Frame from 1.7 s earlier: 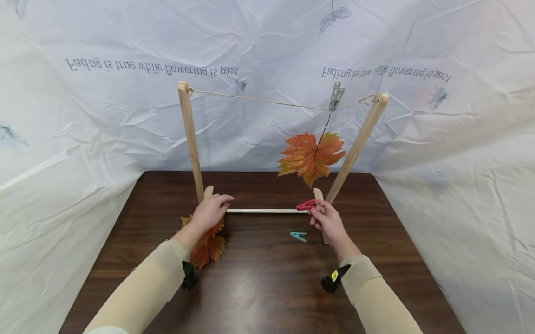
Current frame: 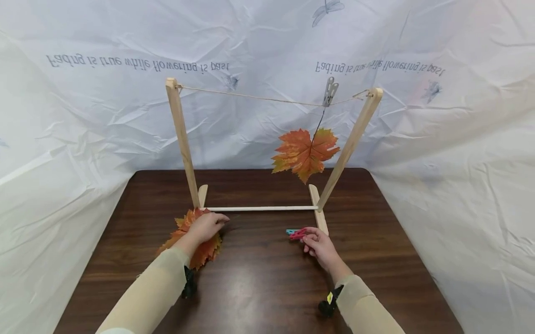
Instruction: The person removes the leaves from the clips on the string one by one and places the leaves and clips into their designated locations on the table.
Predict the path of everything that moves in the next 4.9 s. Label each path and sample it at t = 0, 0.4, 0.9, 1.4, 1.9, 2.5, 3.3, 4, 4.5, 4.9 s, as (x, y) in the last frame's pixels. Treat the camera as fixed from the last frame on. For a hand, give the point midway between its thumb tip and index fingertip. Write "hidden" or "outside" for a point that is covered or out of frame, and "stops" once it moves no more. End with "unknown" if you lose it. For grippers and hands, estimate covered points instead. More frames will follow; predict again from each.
left hand: (227, 224) (227, 227) (227, 226) (227, 223) (227, 220) (232, 213) (233, 201) (237, 192) (241, 184) (241, 178)
right hand: (306, 235) (306, 241) (303, 246) (303, 248) (304, 247) (310, 233) (315, 212) (319, 200) (320, 190) (322, 184)

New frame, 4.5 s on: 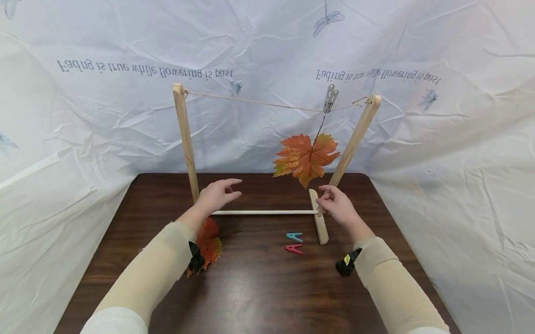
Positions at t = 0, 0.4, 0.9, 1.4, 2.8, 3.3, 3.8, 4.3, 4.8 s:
left hand: (242, 187) (243, 181) (246, 168) (248, 162) (284, 137) (300, 134) (310, 133) (324, 134) (325, 130)
right hand: (320, 194) (322, 188) (324, 177) (326, 169) (335, 124) (339, 102) (339, 93) (336, 88) (333, 87)

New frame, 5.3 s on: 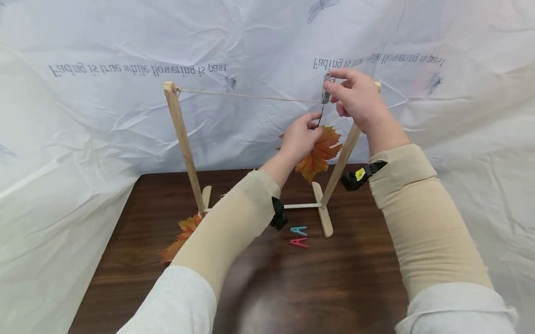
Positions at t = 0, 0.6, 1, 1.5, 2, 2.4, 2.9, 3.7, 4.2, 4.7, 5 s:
gray clothespin: (328, 88) (328, 89) (329, 88) (337, 77) (341, 89) (335, 100) (325, 123) (318, 154) (315, 163) (315, 169) (312, 175)
orange maple leaf: (313, 152) (313, 153) (312, 150) (310, 153) (307, 163) (300, 168) (286, 173) (275, 187) (266, 190) (258, 196) (252, 198)
left hand: (326, 119) (324, 121) (320, 119) (320, 119) (318, 128) (310, 133) (298, 140) (289, 157) (283, 162) (274, 167) (268, 169)
right hand: (329, 76) (329, 77) (331, 77) (342, 66) (348, 78) (343, 91) (332, 116) (326, 154) (323, 162) (323, 169) (321, 175)

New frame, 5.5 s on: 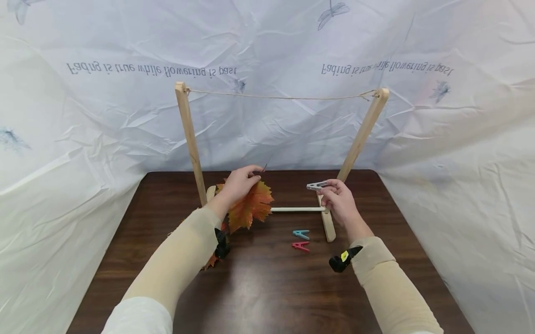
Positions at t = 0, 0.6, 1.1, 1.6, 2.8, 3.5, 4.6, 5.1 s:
gray clothespin: (318, 186) (312, 195) (307, 205) (304, 215) (303, 235) (302, 244) (303, 253) (304, 256)
orange maple leaf: (246, 203) (233, 216) (221, 231) (211, 236) (207, 242) stops
left hand: (264, 174) (255, 188) (246, 203) (236, 214) (228, 218) stops
right hand: (326, 187) (320, 197) (315, 207) (312, 218) (311, 236) (311, 247) (310, 257) (311, 261)

